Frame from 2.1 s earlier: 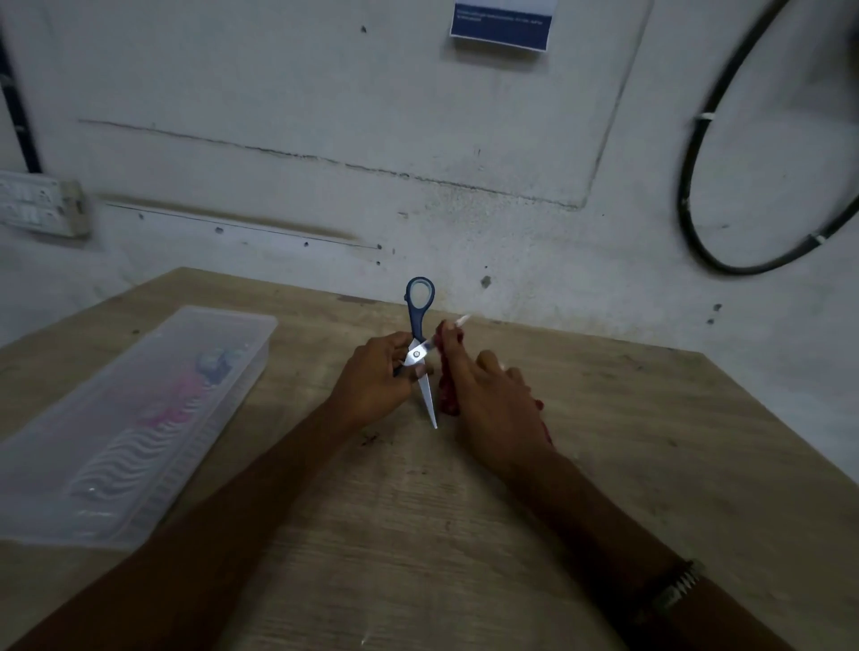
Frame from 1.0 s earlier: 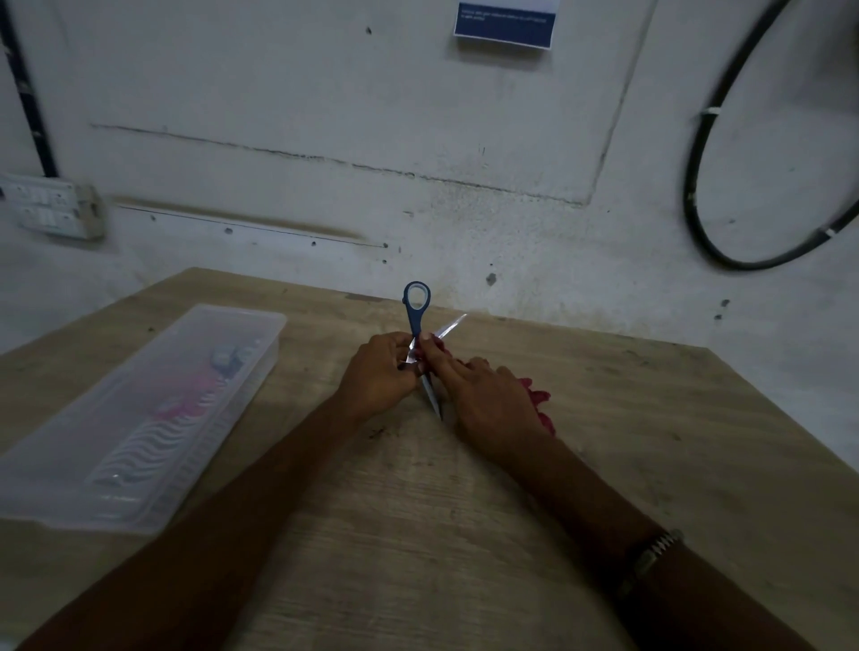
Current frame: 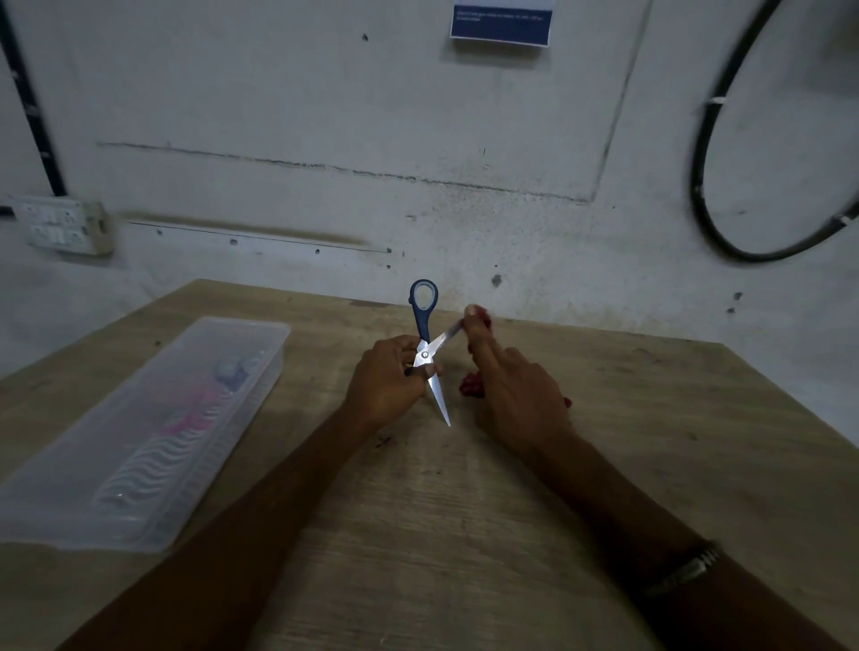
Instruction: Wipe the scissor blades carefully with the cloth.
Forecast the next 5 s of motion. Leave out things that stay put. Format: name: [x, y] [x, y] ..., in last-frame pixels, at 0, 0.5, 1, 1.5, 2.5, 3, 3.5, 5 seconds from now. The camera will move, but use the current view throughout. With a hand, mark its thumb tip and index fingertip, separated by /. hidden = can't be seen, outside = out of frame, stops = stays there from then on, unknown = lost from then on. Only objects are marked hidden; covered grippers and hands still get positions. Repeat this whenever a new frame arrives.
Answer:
dark red cloth: [474, 384] [481, 364] [534, 398] [530, 405] [467, 382] [472, 372] [471, 371] [483, 363]
right hand: [475, 394]/[472, 308] [500, 346]/[505, 305] [532, 380]/[556, 363] [508, 354]/[525, 371] [461, 401]/[458, 326] [465, 393]/[462, 324] [464, 397]/[459, 323] [471, 368]/[468, 320]

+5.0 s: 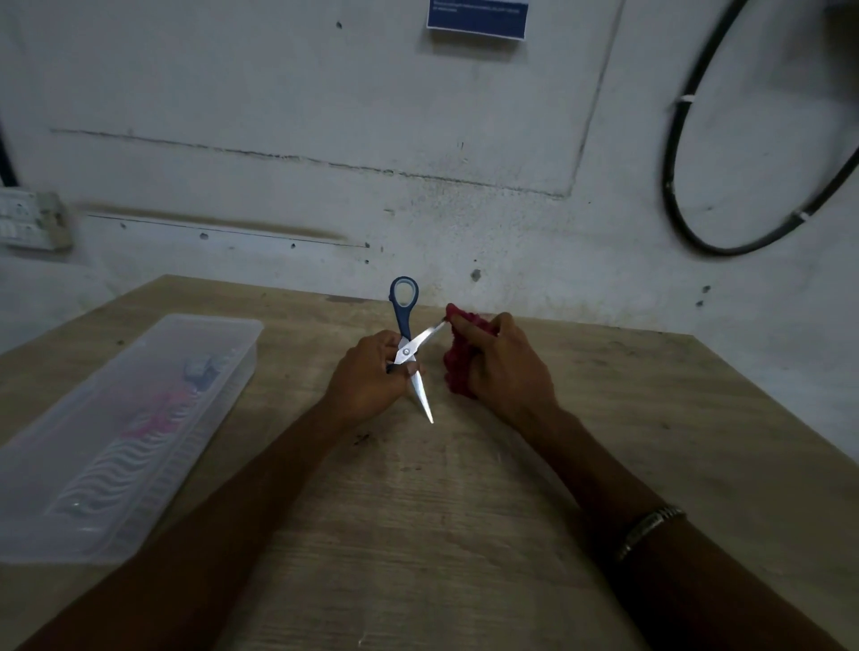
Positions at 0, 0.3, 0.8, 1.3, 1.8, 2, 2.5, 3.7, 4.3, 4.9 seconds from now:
large blue-handled scissors: [407, 350] [406, 351] [412, 353] [414, 353] [410, 354] [413, 354] [412, 358] [416, 354] [415, 357] [424, 350]
dark red cloth: [462, 357] [444, 363] [484, 360] [484, 356] [450, 358] [462, 354] [436, 365] [472, 347] [462, 373] [454, 364]
left hand: [415, 364]/[412, 349] [414, 367]/[414, 350] [421, 366]/[421, 356] [421, 369]/[420, 360] [424, 368]/[420, 353] [423, 367]/[420, 353] [427, 368]/[424, 355] [427, 369]/[419, 355] [427, 368]/[422, 359] [425, 352]/[428, 338]
right hand: [450, 363]/[447, 315] [445, 374]/[424, 331] [486, 355]/[478, 311] [474, 355]/[481, 315] [450, 382]/[423, 339] [463, 362]/[456, 313] [437, 377]/[422, 329] [467, 350]/[486, 307] [458, 366]/[447, 324] [464, 344]/[457, 297]

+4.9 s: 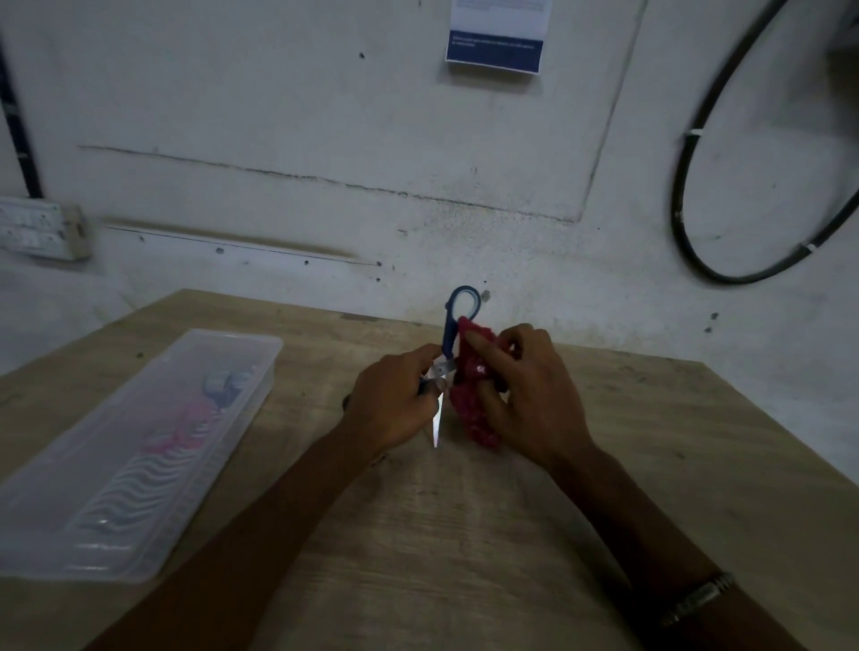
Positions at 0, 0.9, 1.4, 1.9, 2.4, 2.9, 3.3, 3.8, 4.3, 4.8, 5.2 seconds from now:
large blue-handled scissors: [442, 372] [434, 372] [443, 371] [432, 369] [425, 344] [427, 344] [428, 358] [427, 359] [434, 362] [387, 347] [418, 360]
dark red cloth: [472, 388] [455, 387] [476, 361] [460, 408] [459, 402] [483, 426] [485, 441] [479, 439] [491, 440] [481, 453] [455, 415]
left hand: [443, 374]/[446, 360] [446, 380]/[450, 361] [444, 387]/[449, 365] [440, 383]/[447, 353] [405, 358]/[423, 319] [392, 357]/[425, 329] [400, 363]/[432, 342] [404, 372]/[430, 347] [409, 375]/[437, 349] [377, 353]/[388, 328] [420, 366]/[412, 335]
right hand: [483, 368]/[477, 321] [456, 396]/[453, 343] [477, 363]/[494, 303] [467, 386]/[455, 340] [468, 379]/[455, 332] [495, 360]/[468, 342] [465, 386]/[442, 358] [468, 394]/[440, 365] [474, 402]/[446, 374] [462, 405]/[438, 383] [453, 398]/[445, 348]

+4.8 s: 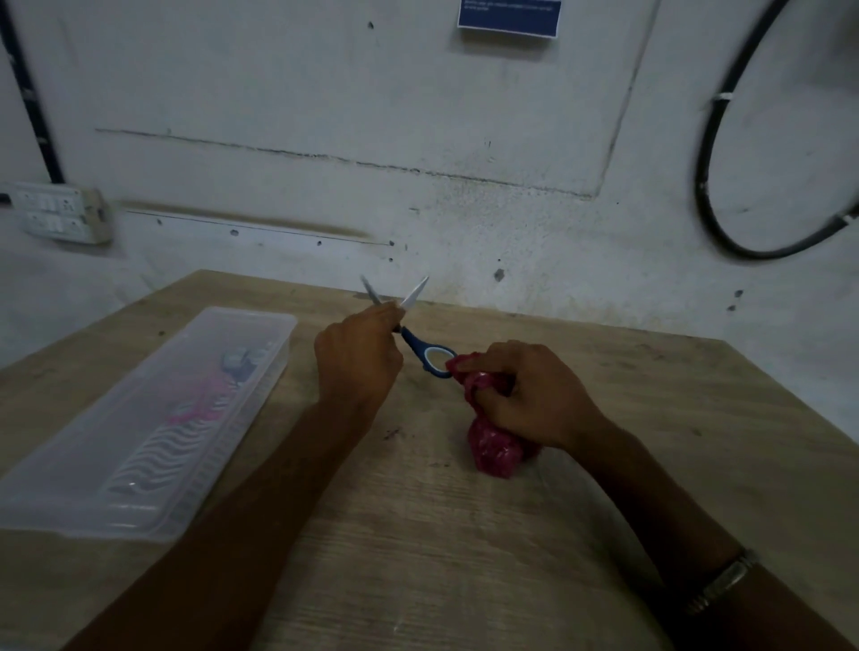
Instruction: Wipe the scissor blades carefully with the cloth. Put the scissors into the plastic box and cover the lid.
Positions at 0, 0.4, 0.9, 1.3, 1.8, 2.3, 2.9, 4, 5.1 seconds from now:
large blue-handled scissors: [399, 323] [430, 336] [473, 344] [439, 337] [421, 334] [409, 335] [403, 340] [420, 328] [470, 372]
dark red cloth: [493, 427] [468, 390] [489, 374] [487, 400] [470, 398] [483, 404] [466, 386] [491, 389] [715, 417]
left hand: [389, 330]/[400, 305] [431, 343]/[424, 312] [467, 345]/[460, 334] [438, 336]/[443, 336] [425, 320]/[424, 328] [418, 328]/[414, 338] [404, 340]/[406, 341] [419, 322]/[417, 329] [471, 360]/[467, 363]
right hand: [473, 380]/[449, 359] [465, 374]/[456, 324] [492, 346]/[486, 306] [478, 373]/[462, 336] [463, 393]/[445, 340] [474, 375]/[459, 329] [467, 381]/[451, 326] [500, 353]/[487, 338] [572, 324]/[585, 333]

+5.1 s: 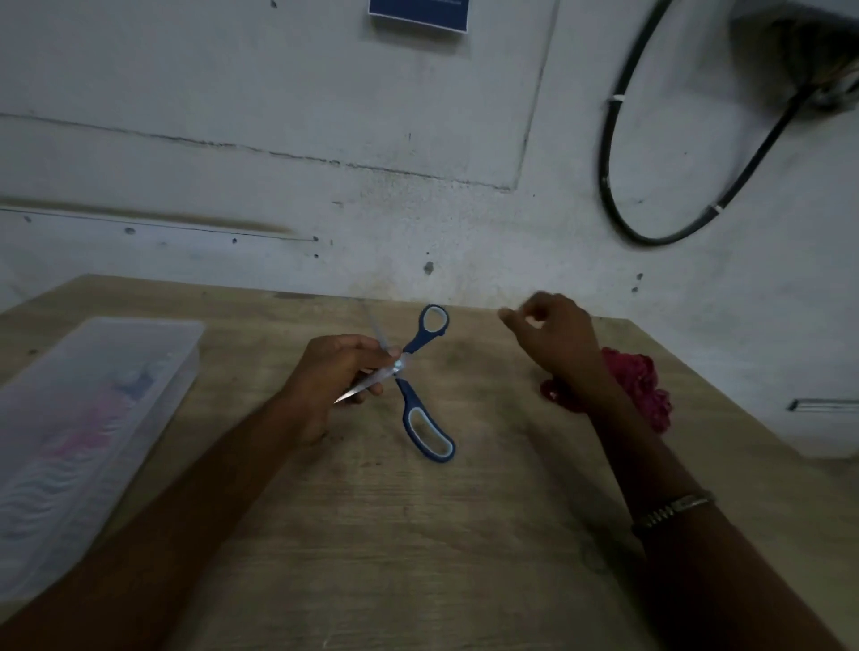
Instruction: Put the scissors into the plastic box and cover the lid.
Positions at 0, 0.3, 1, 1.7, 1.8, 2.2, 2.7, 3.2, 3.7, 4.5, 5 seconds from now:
large blue-handled scissors: [399, 366] [407, 368] [411, 361] [474, 433] [474, 433] [474, 433] [474, 433] [474, 433] [474, 433] [489, 442] [388, 427]
clear plastic box: [74, 446] [74, 446] [74, 446] [74, 446] [74, 446] [74, 446] [328, 466] [377, 493] stops
translucent plastic lid: [67, 419] [67, 419] [67, 419] [67, 419] [67, 419] [67, 419] [331, 432] [302, 425] [42, 519] [25, 535] [25, 535]
left hand: [398, 355]/[395, 358] [387, 339]/[392, 356] [405, 380]/[401, 375] [419, 353]/[413, 362] [397, 376]/[394, 380] [35, 405]/outside [284, 441]/[268, 430] [221, 410]/[253, 414] outside/[7, 477] [291, 471]/[281, 480] [271, 491]/[296, 435]
right hand: [494, 313]/[507, 320] [454, 332]/[443, 325] [423, 399]/[430, 387] [455, 386]/[446, 386] [421, 397]/[410, 396] [91, 434]/[151, 432] [355, 439]/[365, 420] [307, 391]/[341, 350] [30, 474]/[61, 427] [461, 479]/[498, 459] [394, 414]/[405, 409]

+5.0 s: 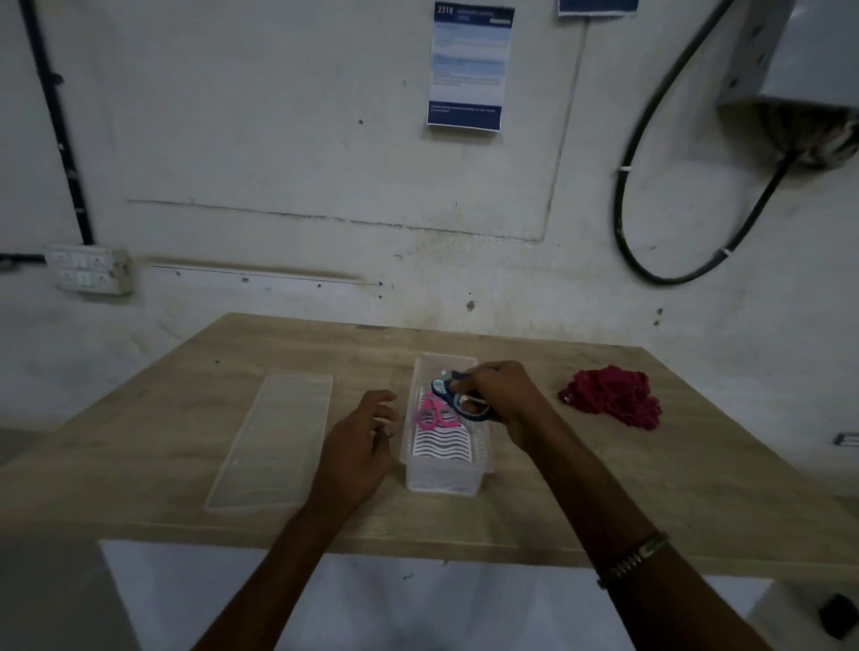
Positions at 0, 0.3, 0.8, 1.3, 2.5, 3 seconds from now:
large blue-handled scissors: [454, 395] [435, 430] [439, 437] [439, 437] [439, 437] hidden
clear plastic box: [446, 430] [446, 430] [446, 430] [446, 430] [428, 432] [256, 412]
translucent plastic lid: [277, 440] [277, 440] [277, 440] [375, 389] [429, 416] [259, 395]
left hand: [383, 436]/[399, 403] [408, 448]/[417, 412] [346, 430]/[280, 397] [375, 324]/[416, 342] [403, 426]/[408, 400] [220, 404]/[223, 386]
right hand: [455, 393]/[461, 392] [435, 419]/[447, 417] [416, 388]/[419, 389] [425, 344]/[426, 341] [441, 418]/[444, 386] [253, 411]/[268, 382]

